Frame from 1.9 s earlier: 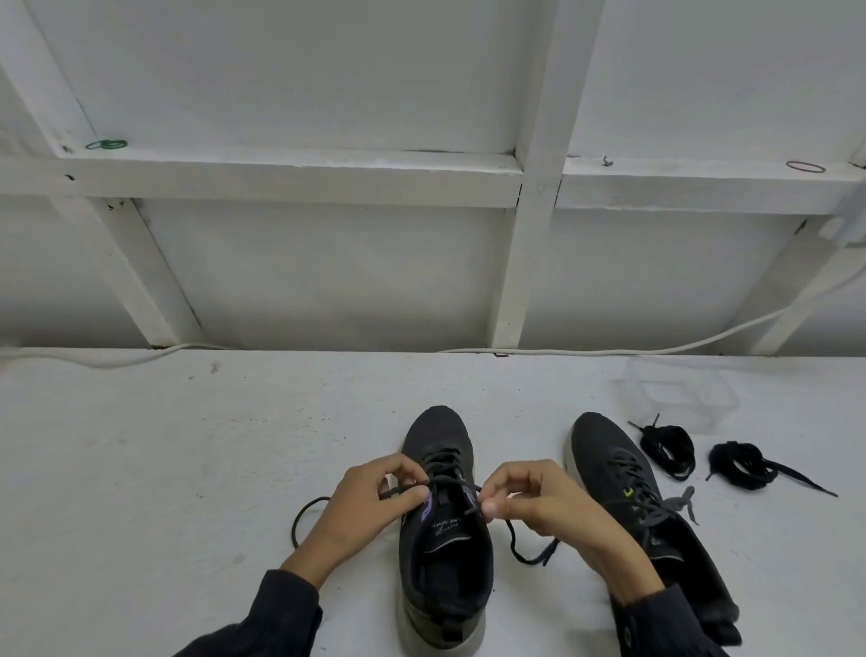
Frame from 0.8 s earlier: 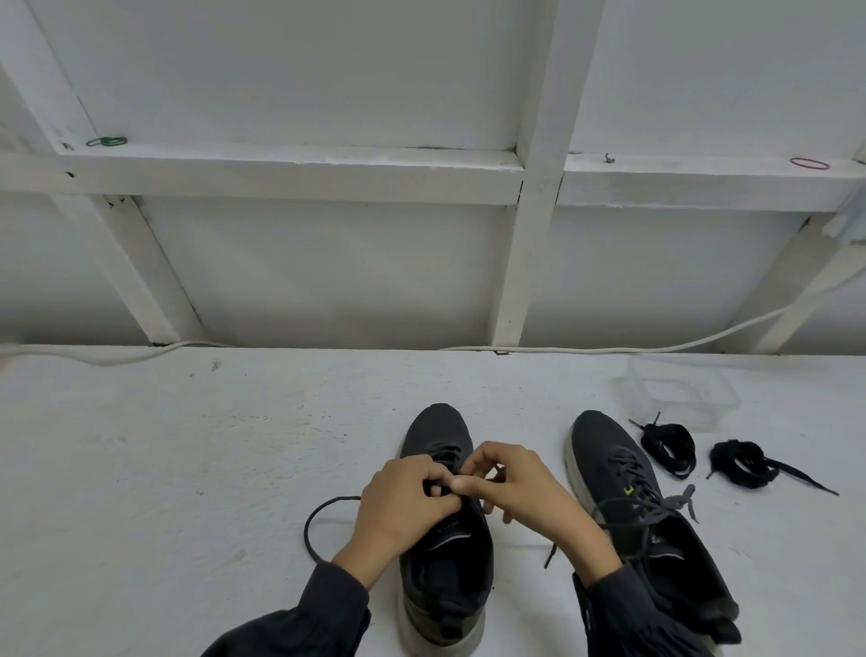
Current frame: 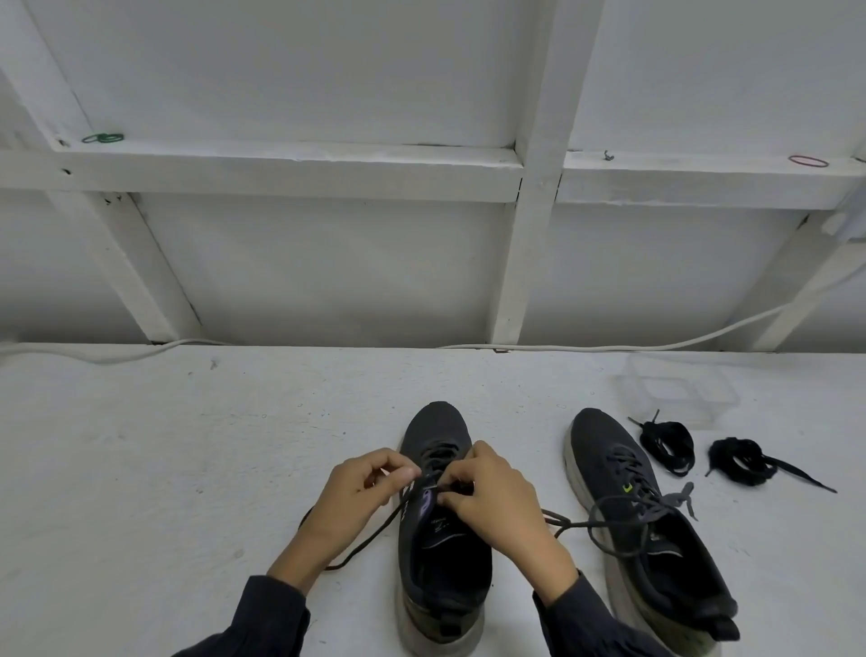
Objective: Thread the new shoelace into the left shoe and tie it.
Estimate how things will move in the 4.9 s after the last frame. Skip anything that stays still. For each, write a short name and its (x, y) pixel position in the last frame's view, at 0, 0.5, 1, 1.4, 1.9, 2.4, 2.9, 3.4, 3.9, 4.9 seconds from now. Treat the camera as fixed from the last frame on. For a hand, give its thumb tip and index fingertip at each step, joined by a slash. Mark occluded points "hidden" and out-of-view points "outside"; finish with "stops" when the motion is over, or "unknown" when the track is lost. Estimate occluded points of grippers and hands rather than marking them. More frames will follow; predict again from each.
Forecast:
dark grey shoelace: (433, 474) (432, 472) (432, 473) (434, 473) (438, 472) (444, 465) (438, 459) (444, 467) (446, 435) (447, 429)
left hand: (410, 470)/(420, 476) (414, 489)/(424, 486) (412, 494)/(422, 490) (424, 494)/(431, 485) (440, 491)/(439, 474) (436, 482)/(441, 480) (434, 475)/(441, 474) (468, 492)/(474, 450) (474, 479)/(471, 452) (464, 467)/(465, 451)
right hand: (432, 488)/(435, 485) (430, 484)/(428, 487) (430, 483)/(428, 484) (424, 493)/(422, 484) (430, 488)/(432, 496) (452, 464)/(441, 475) (435, 466)/(433, 463) (441, 475)/(434, 467) (437, 411)/(436, 405) (430, 431)/(450, 442)

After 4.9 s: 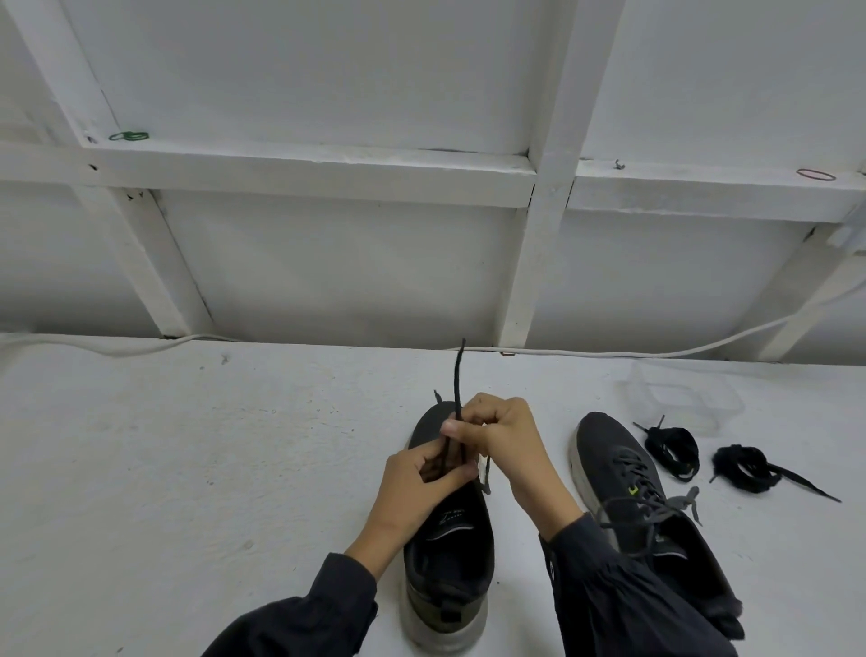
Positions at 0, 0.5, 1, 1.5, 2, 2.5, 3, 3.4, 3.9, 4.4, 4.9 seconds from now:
dark grey shoelace: (457, 427) (476, 358) (462, 428) (460, 401) (454, 396) (448, 470) (447, 477) (447, 477) (449, 473) (467, 480) (463, 472)
left hand: (473, 465)/(474, 449) (479, 475)/(478, 457) (475, 455)/(474, 444) (489, 477)/(471, 447) (482, 477)/(451, 470) (408, 443)/(406, 421) (376, 466)/(365, 422) (400, 411)/(403, 402) (398, 431)/(426, 415) (464, 487)/(466, 490) (478, 504)/(470, 501)
right hand: (441, 428)/(461, 438) (484, 291)/(482, 292) (446, 423)/(464, 436) (444, 369)/(469, 388) (446, 352)/(449, 364) (517, 437)/(501, 401) (511, 451)/(501, 420) (501, 411)/(496, 414) (482, 471)/(480, 471) (489, 493)/(492, 499) (468, 486)/(478, 498)

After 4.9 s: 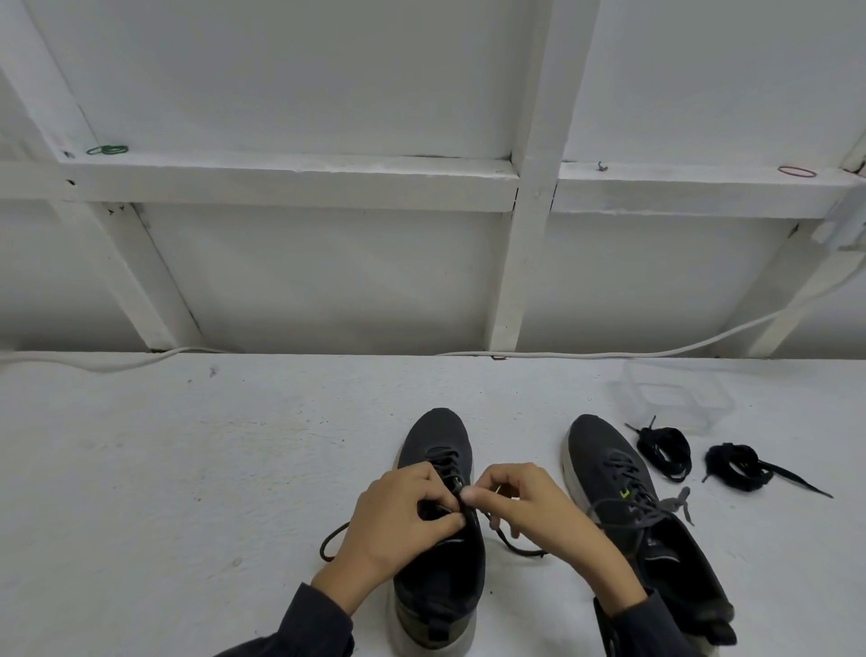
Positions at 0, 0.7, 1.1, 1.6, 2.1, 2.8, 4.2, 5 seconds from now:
dark grey shoelace: (453, 481) (435, 482) (432, 484) (432, 485) (436, 483) (437, 480) (438, 430) (443, 460)
left hand: (468, 513)/(460, 510) (406, 480)/(429, 476) (410, 504)/(417, 505) (419, 509)/(423, 511) (439, 516)/(445, 497) (438, 503)/(441, 499) (465, 483)/(474, 485) (467, 478)/(479, 478)
right hand: (457, 496)/(468, 507) (432, 495)/(467, 511) (425, 511)/(423, 500) (420, 515)/(421, 507) (423, 510)/(423, 512) (430, 502)/(429, 485) (439, 374)/(443, 356) (436, 456)/(444, 478)

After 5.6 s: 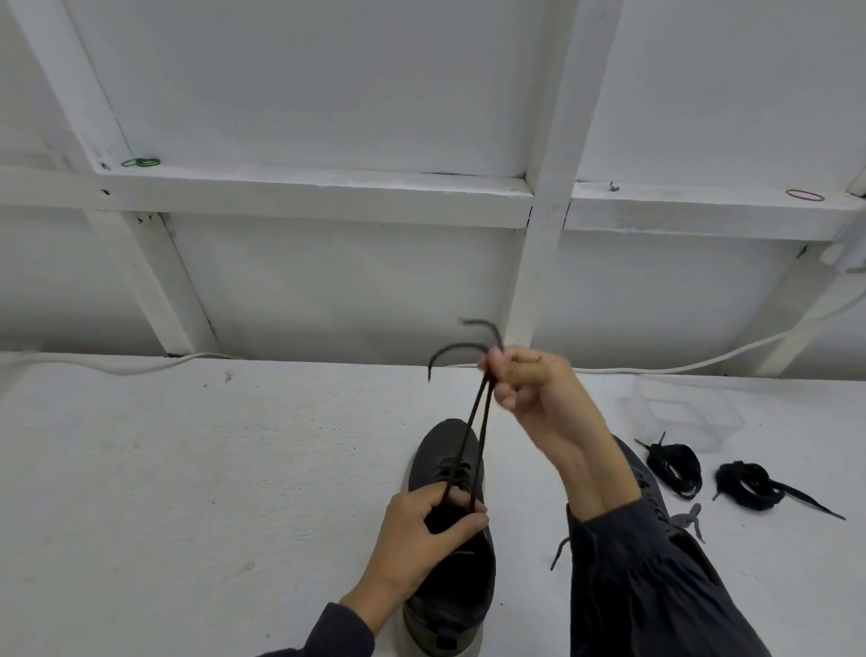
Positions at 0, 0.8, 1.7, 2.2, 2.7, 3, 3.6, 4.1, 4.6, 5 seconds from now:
dark grey shoelace: (476, 420) (471, 395) (450, 481) (449, 485) (449, 484) (449, 488) stops
left hand: (483, 514)/(482, 505) (489, 517)/(466, 466) (437, 472)/(435, 471) (429, 464)/(426, 475) (433, 470)/(423, 480) (445, 484)/(438, 488) (429, 477)/(426, 490) (410, 474)/(417, 490) (438, 479)/(431, 485) (410, 484)/(414, 501)
right hand: (472, 366)/(488, 378) (483, 326)/(474, 332) (463, 461)/(467, 467) (467, 469)/(474, 473) (468, 472)/(476, 481) (453, 474)/(461, 483) (462, 476)/(464, 485) (470, 473)/(470, 484) (449, 479)/(461, 492) (470, 482)/(472, 493)

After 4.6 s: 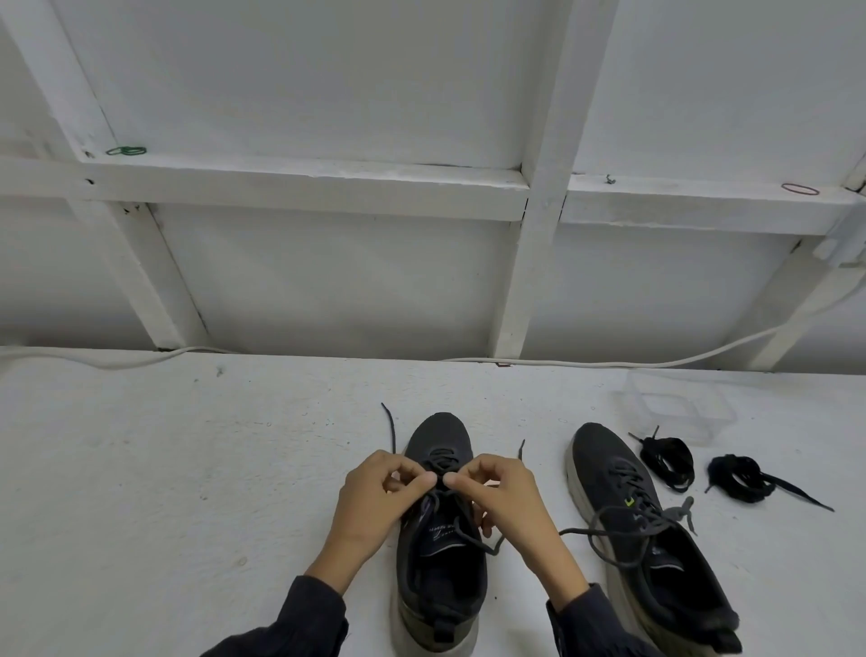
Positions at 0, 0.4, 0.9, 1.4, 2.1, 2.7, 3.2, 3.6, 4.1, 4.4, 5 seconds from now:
dark grey shoelace: (440, 485) (438, 484) (441, 485) (441, 486) (443, 491) (443, 492) (444, 492) (444, 492) (443, 493) (446, 489) (448, 445)
left hand: (433, 474)/(426, 480) (404, 479)/(408, 496) (419, 469)/(415, 483) (420, 467)/(414, 483) (426, 492)/(421, 494) (412, 495)/(411, 514) (412, 485)/(409, 511) (430, 476)/(421, 500) (418, 470)/(417, 482) (421, 472)/(421, 454) (455, 453)/(441, 401)
right hand: (444, 474)/(455, 487) (465, 477)/(467, 488) (467, 474)/(469, 486) (462, 467)/(465, 482) (454, 493)/(467, 506) (472, 489)/(476, 504) (477, 479)/(481, 494) (461, 481)/(472, 497) (452, 526)/(474, 512) (484, 515)/(490, 492) (429, 417)/(443, 421)

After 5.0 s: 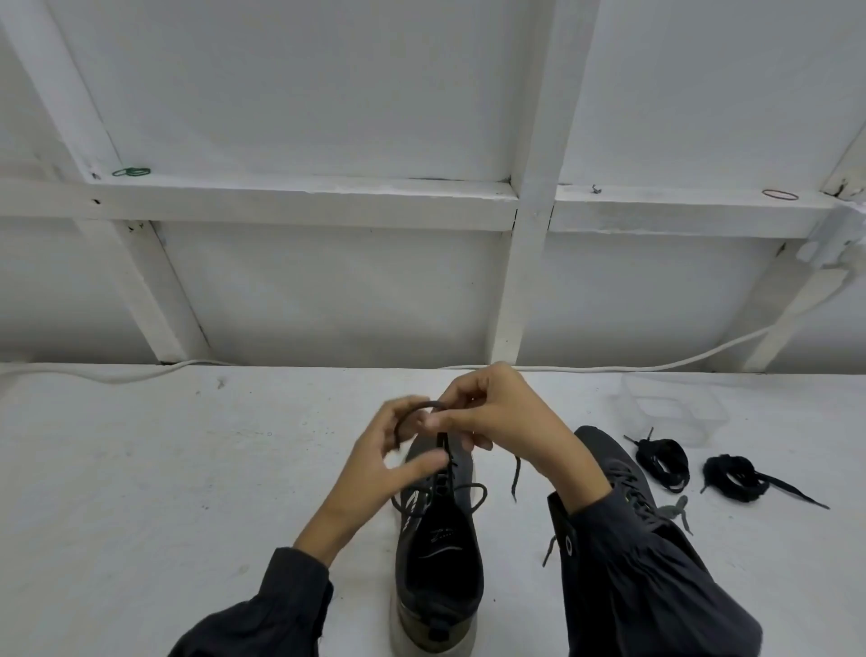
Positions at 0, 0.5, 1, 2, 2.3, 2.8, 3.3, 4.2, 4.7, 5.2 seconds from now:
dark grey shoelace: (442, 447) (442, 390) (441, 385) (441, 391) (440, 397) (445, 391) (441, 403) (446, 404) (437, 426) (439, 481)
left hand: (449, 454)/(435, 405) (471, 509)/(463, 486) (467, 512)/(456, 488) (451, 351)/(459, 350) (446, 348)/(455, 354) (454, 324)/(467, 340) (447, 333)/(455, 372) (461, 379)/(462, 360) (318, 388)/(330, 386) (369, 458)/(378, 498)
right hand: (423, 419)/(438, 424) (427, 335)/(442, 345) (425, 316)/(445, 332) (445, 312)/(443, 331) (458, 318)/(456, 308) (444, 307)/(450, 291) (450, 354)/(457, 350) (461, 362)/(452, 375) (531, 406)/(530, 425) (478, 479)/(469, 462)

